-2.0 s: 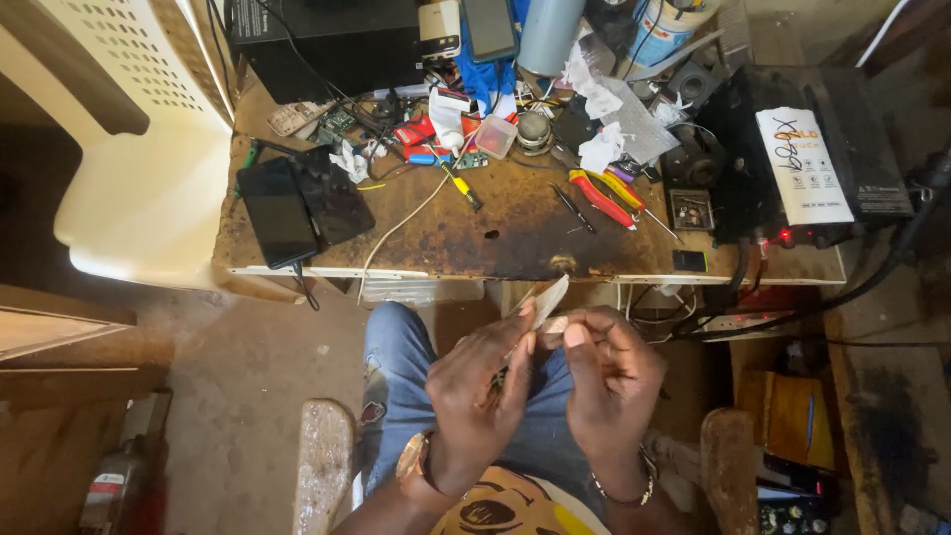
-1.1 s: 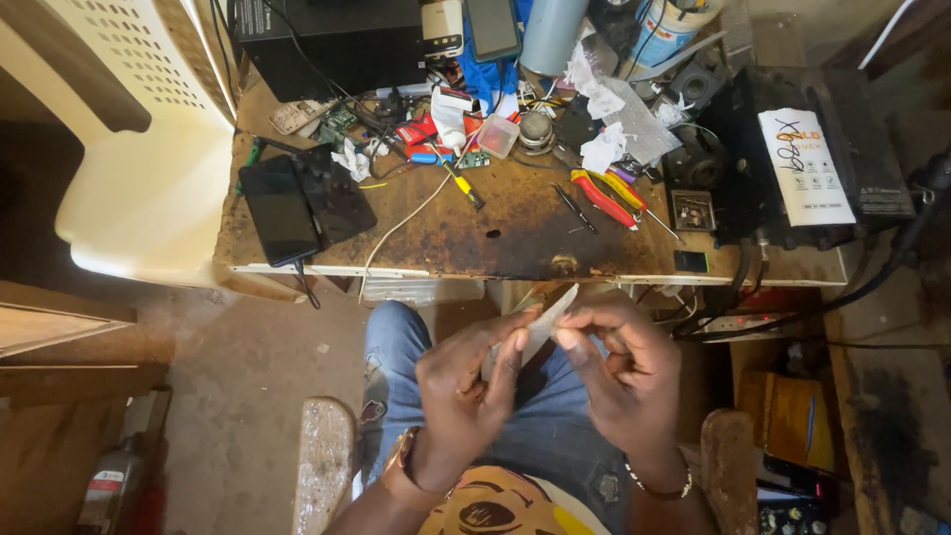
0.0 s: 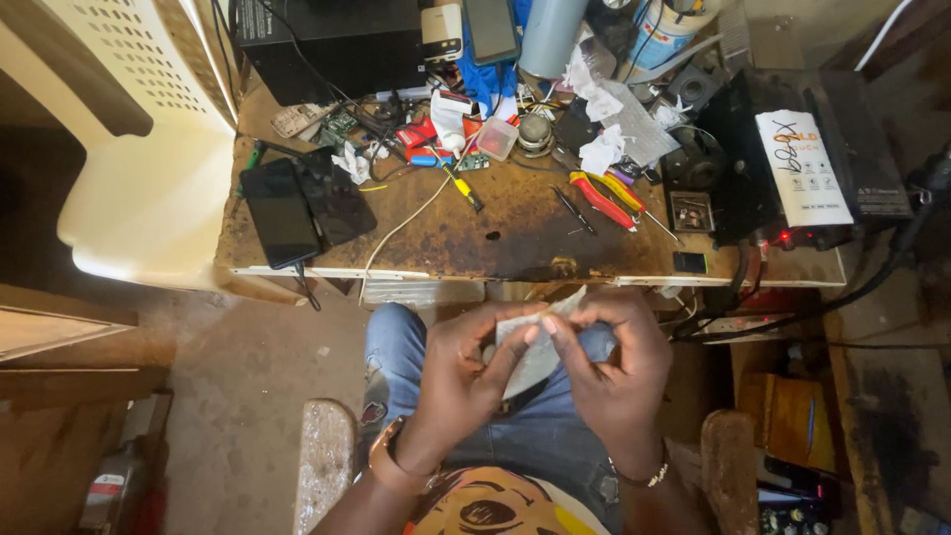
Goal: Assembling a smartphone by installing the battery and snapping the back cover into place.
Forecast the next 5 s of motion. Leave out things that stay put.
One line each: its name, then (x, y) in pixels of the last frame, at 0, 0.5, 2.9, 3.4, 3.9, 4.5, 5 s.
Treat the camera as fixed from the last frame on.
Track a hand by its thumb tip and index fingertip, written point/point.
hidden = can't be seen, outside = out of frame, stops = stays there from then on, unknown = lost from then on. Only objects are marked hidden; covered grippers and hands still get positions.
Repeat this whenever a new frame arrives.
small translucent paper sheet: (530, 348) (518, 332) hidden (468, 379) hidden hidden hidden
black smartphone with charging cable: (281, 213) (281, 213) (281, 213) (281, 213) (281, 213) (281, 213) (290, 192)
left hand: (537, 330)/(547, 309) (527, 339)/(516, 276) (559, 365)/(563, 341) (470, 386)/(471, 360) (291, 387)/(285, 370) (338, 243)/(272, 210) (327, 218)/(259, 186)
right hand: (550, 319)/(573, 320) (542, 329)/(540, 305) outside unknown

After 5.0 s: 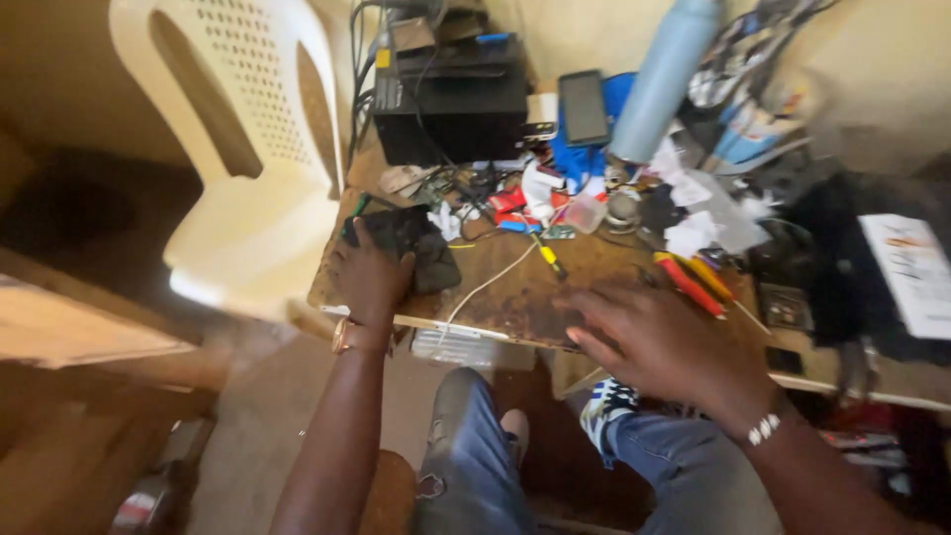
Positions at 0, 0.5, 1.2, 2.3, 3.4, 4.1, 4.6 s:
black smartphone with charging cable: (380, 232) (374, 232) (364, 211) (408, 212) (411, 101) (440, 91) (441, 85)
left hand: (411, 259)/(355, 223) (408, 251)/(348, 231) (378, 224)/(352, 215) (439, 244)/(394, 183) (373, 131)/(392, 78) (426, 107)/(415, 69) (426, 109)/(417, 66)
right hand: (567, 330)/(555, 302) (452, 284)/(455, 272) (425, 279)/(434, 268) (423, 180)/(401, 215) (537, 256)/(487, 251) (520, 303)/(485, 268) (511, 302)/(475, 277)

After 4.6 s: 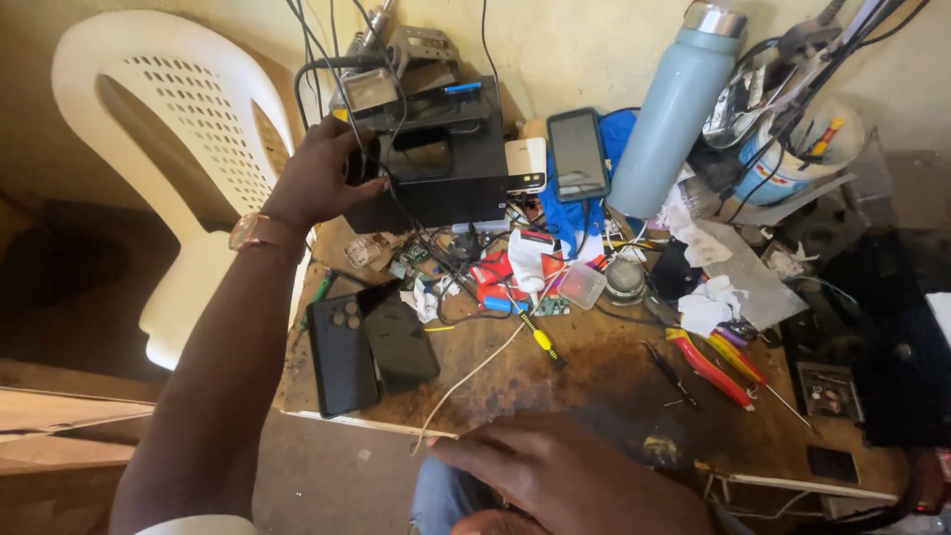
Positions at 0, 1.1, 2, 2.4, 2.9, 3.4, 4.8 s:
gray smartphone body: (400, 340) (400, 340) (378, 328) (403, 307) (494, 393) (557, 449) (699, 508)
left hand: (386, 184)/(374, 135) (321, 265)/(251, 231) (292, 373)/(263, 349) (295, 372)/(258, 353) (472, 373)/(512, 332) (551, 485)/(557, 375) (320, 352)/(278, 354)
right hand: (457, 524)/(424, 447) (449, 457)/(436, 398) (385, 380)/(416, 311) (445, 345)/(444, 313) (535, 432)/(531, 372) (592, 471)/(564, 471) outside/(652, 472)

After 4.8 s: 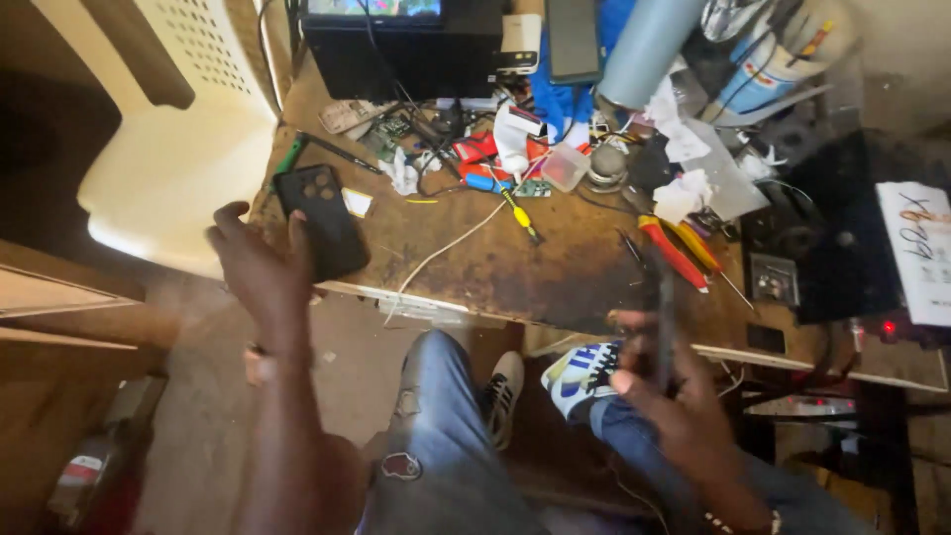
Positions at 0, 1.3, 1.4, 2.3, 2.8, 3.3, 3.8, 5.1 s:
gray smartphone body: (664, 327) (700, 339) (695, 334) (597, 363) (557, 333) (567, 336) (539, 336) (520, 325)
black phone case: (324, 221) (553, 270) (557, 264) (536, 262) stops
left hand: (294, 213)/(248, 210) (521, 266)/(518, 272) (524, 262)/(528, 253) (581, 362)/(577, 292) (551, 346)/(571, 278) (555, 346)/(576, 278) (519, 306)/(593, 311) (524, 360)/(563, 269)
right hand: (617, 379)/(620, 319) (655, 378)/(655, 330) (648, 379)/(650, 332) (575, 392)/(558, 377) (539, 396)/(541, 364) (542, 389)/(553, 356) (564, 396)/(566, 344) (535, 412)/(544, 349)

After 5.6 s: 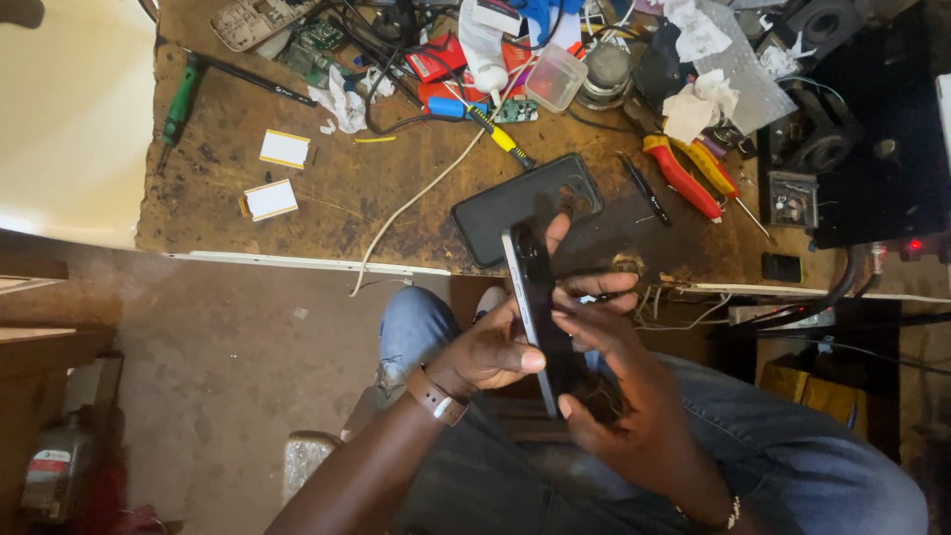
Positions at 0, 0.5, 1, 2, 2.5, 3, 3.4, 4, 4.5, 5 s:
gray smartphone body: (532, 320) (544, 330) (555, 332) (537, 319) (539, 322) (550, 316) (549, 313) (557, 325) (556, 324) (552, 315)
gray phone back cover: (545, 315) (557, 326) (566, 329) (576, 324) (582, 313) (584, 307) (581, 304) (590, 314) (588, 313) (576, 319)
left hand: (539, 356)/(566, 222) (555, 363)/(572, 227) (567, 377)/(587, 238) (541, 349)/(573, 235) (518, 346)/(562, 311) (530, 342)/(612, 290) (527, 334)/(595, 287) (514, 337)/(551, 328) (514, 334)/(551, 327) (541, 336)/(617, 312)
right hand: (557, 392)/(554, 315) (556, 393)/(552, 308) (567, 394)/(572, 296) (593, 384)/(584, 312) (630, 366)/(606, 333) (638, 365)/(620, 334) (628, 363)/(616, 330) (629, 386)/(618, 360) (626, 388)/(618, 361) (584, 399)/(577, 364)

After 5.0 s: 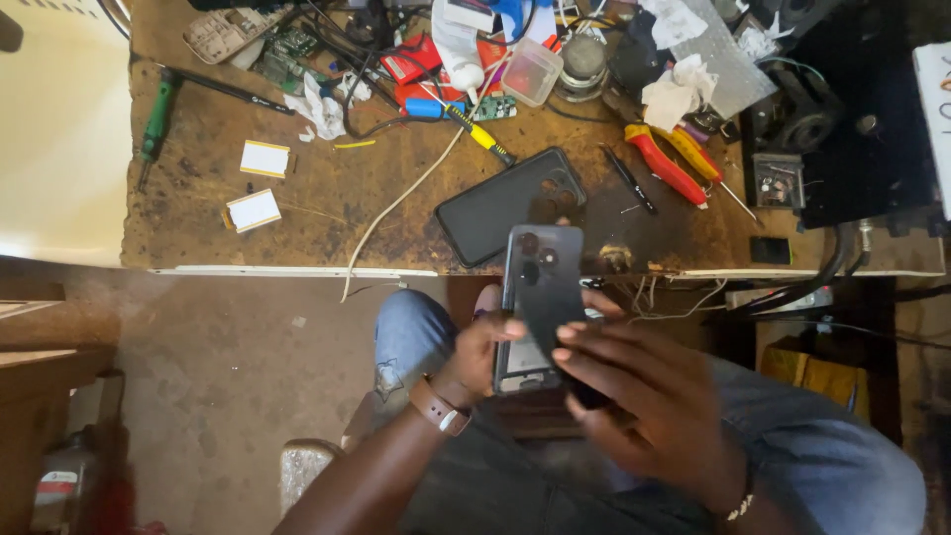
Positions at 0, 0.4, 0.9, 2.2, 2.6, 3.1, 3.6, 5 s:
gray smartphone body: (536, 309) (585, 312) (592, 325) (559, 325) (554, 325) (497, 280) (362, 224) (469, 259)
gray phone back cover: (557, 312) (602, 316) (610, 325) (655, 341) (643, 341) (735, 280) (546, 200) (529, 188)
left hand: (526, 331)/(602, 303) (593, 365)/(602, 255) (593, 362)/(602, 269) (535, 320)/(592, 256) (531, 314)/(587, 253) (472, 285)/(504, 191) (281, 222)/(391, 168) (413, 234)/(485, 173)
right hand: (569, 391)/(559, 356) (588, 335)/(622, 242) (613, 321)/(605, 264) (683, 291)/(657, 247) (676, 288)/(660, 248) (810, 291)/(828, 257) (603, 184)/(621, 175) (516, 326)/(514, 271)

